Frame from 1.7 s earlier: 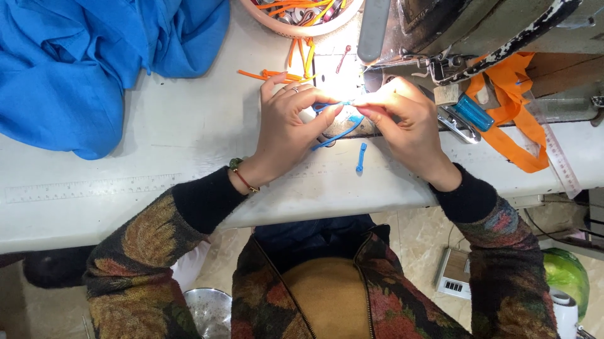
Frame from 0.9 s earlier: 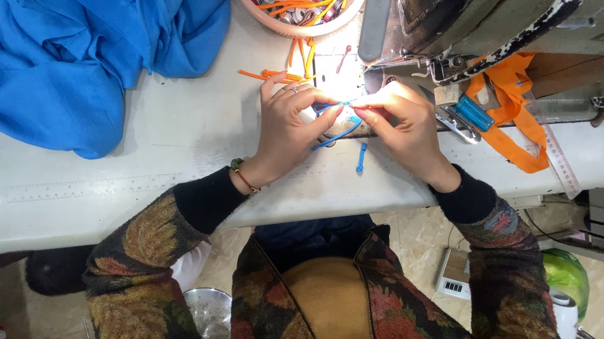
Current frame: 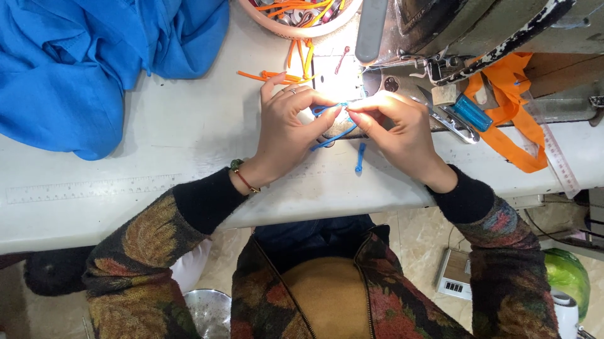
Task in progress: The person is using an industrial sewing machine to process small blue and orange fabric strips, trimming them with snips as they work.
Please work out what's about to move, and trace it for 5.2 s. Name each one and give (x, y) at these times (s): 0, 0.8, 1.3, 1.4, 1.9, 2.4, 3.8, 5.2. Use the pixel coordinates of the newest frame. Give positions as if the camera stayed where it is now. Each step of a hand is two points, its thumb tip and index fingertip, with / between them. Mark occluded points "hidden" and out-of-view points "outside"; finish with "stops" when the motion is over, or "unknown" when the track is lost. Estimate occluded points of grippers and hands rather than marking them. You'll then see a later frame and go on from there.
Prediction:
long blue fabric cord: (344, 105) (344, 104) (344, 104) (344, 104) (343, 105) (343, 103) (348, 103) (364, 106)
left hand: (339, 109)/(335, 107) (340, 109)/(334, 106) (339, 108)/(334, 105) (339, 108)/(334, 105) (339, 109)/(335, 105) (339, 107)/(333, 106) (339, 108)/(338, 107) (333, 99)/(334, 109)
right hand: (354, 111)/(350, 107) (354, 112)/(349, 108) (351, 112)/(348, 107) (351, 112)/(348, 107) (351, 112)/(347, 108) (347, 112)/(343, 107) (363, 97)/(363, 93) (371, 205)/(355, 227)

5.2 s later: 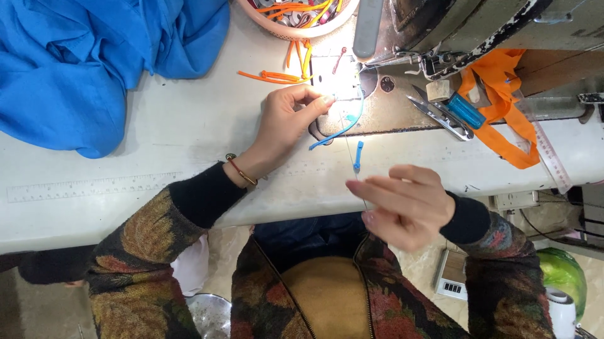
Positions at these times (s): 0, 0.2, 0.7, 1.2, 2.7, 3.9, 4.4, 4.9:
long blue fabric cord: (361, 106) (361, 107) (361, 108) (348, 100) (349, 104) (350, 117) stops
hand sewing needle with thread: (365, 206) (374, 233) (403, 274) hidden hidden hidden hidden (366, 115)
left hand: (330, 99)/(331, 109) (330, 97)/(327, 112) (328, 96)/(322, 115) (335, 104)/(334, 119) (340, 109)/(334, 103) (346, 115)/(342, 112) (348, 115)/(342, 116) (345, 111)/(340, 117)
right hand: (369, 201)/(354, 223) (375, 240)/(380, 248) (411, 286)/(414, 303) (363, 105)/(367, 101) (385, 120)/(378, 120) (355, 120)/(357, 114) (354, 119)/(359, 118) (376, 120)/(375, 115)

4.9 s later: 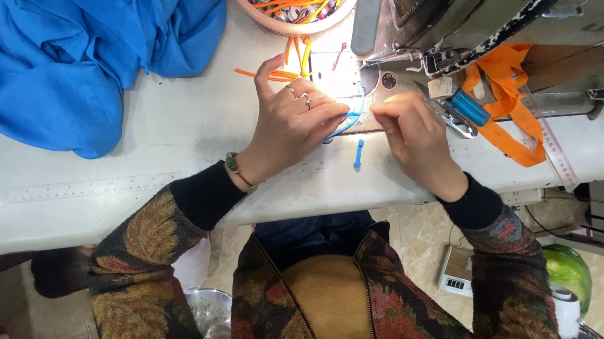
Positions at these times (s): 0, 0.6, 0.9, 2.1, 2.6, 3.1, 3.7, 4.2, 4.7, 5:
hand sewing needle with thread: (368, 110) (362, 115) (363, 115) (362, 115) (362, 116) (362, 117) (358, 117) (356, 118) (352, 118) hidden
left hand: (347, 106)/(341, 113) (347, 106)/(342, 114) (345, 105)/(341, 116) (347, 107)/(343, 114) (344, 104)/(342, 116) (345, 106)/(341, 118) (346, 108)/(339, 118) (347, 115)/(337, 122) (341, 109)/(332, 121) (338, 104)/(329, 121)
right hand: (378, 116)/(377, 110) (375, 117)/(371, 109) (376, 117)/(372, 111) (375, 116)/(374, 109) (375, 117)/(373, 111) (374, 118)/(371, 113) (369, 122)/(364, 114) (363, 120)/(365, 119) (358, 119)/(358, 121) (353, 119)/(355, 125)

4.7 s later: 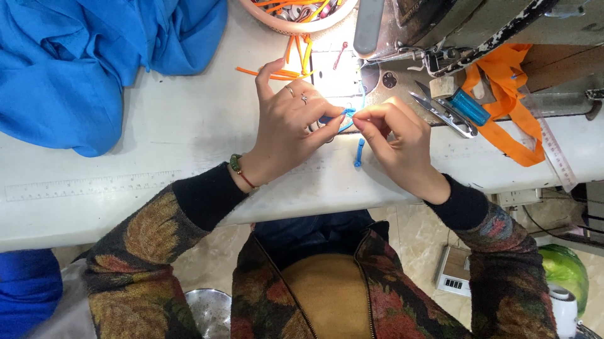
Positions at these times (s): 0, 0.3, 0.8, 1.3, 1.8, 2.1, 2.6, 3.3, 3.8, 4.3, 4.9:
long blue fabric cord: (350, 112) (349, 110) (348, 109) (348, 109) (347, 110) (349, 111) (354, 110) (360, 127) (360, 118) (360, 126) (357, 117)
left hand: (342, 108)/(333, 120) (339, 103)/(330, 120) (341, 106)/(330, 117) (340, 105)/(331, 117) (340, 109)/(332, 120) (341, 107)/(332, 124) (342, 109)/(335, 121) (359, 116)/(346, 127) (348, 113)/(344, 126) (358, 120)/(356, 124) (341, 111)/(329, 124)
right hand: (358, 119)/(359, 120) (354, 118)/(355, 124) (356, 117)/(352, 114) (357, 118)/(351, 113) (356, 117)/(352, 116) (353, 118)/(353, 121) (360, 125)/(375, 122) (353, 112)/(356, 120) (454, 84)/(449, 84) (360, 129)/(354, 135) (359, 158)/(357, 135)

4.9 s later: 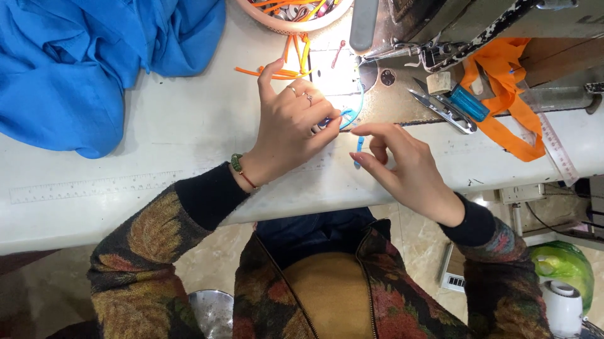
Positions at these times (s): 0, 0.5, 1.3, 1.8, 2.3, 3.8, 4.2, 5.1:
left hand: (338, 109)/(325, 122) (329, 104)/(321, 120) (340, 111)/(329, 125) (335, 106)/(325, 123) (335, 107)/(324, 121) (347, 111)/(345, 114) stops
right hand: (356, 156)/(354, 133) (374, 139)/(380, 137) (363, 117)/(360, 121) (340, 140)/(338, 141) (327, 168)/(326, 169) (358, 117)/(356, 114) (373, 118)/(379, 103) (370, 122)/(370, 122)

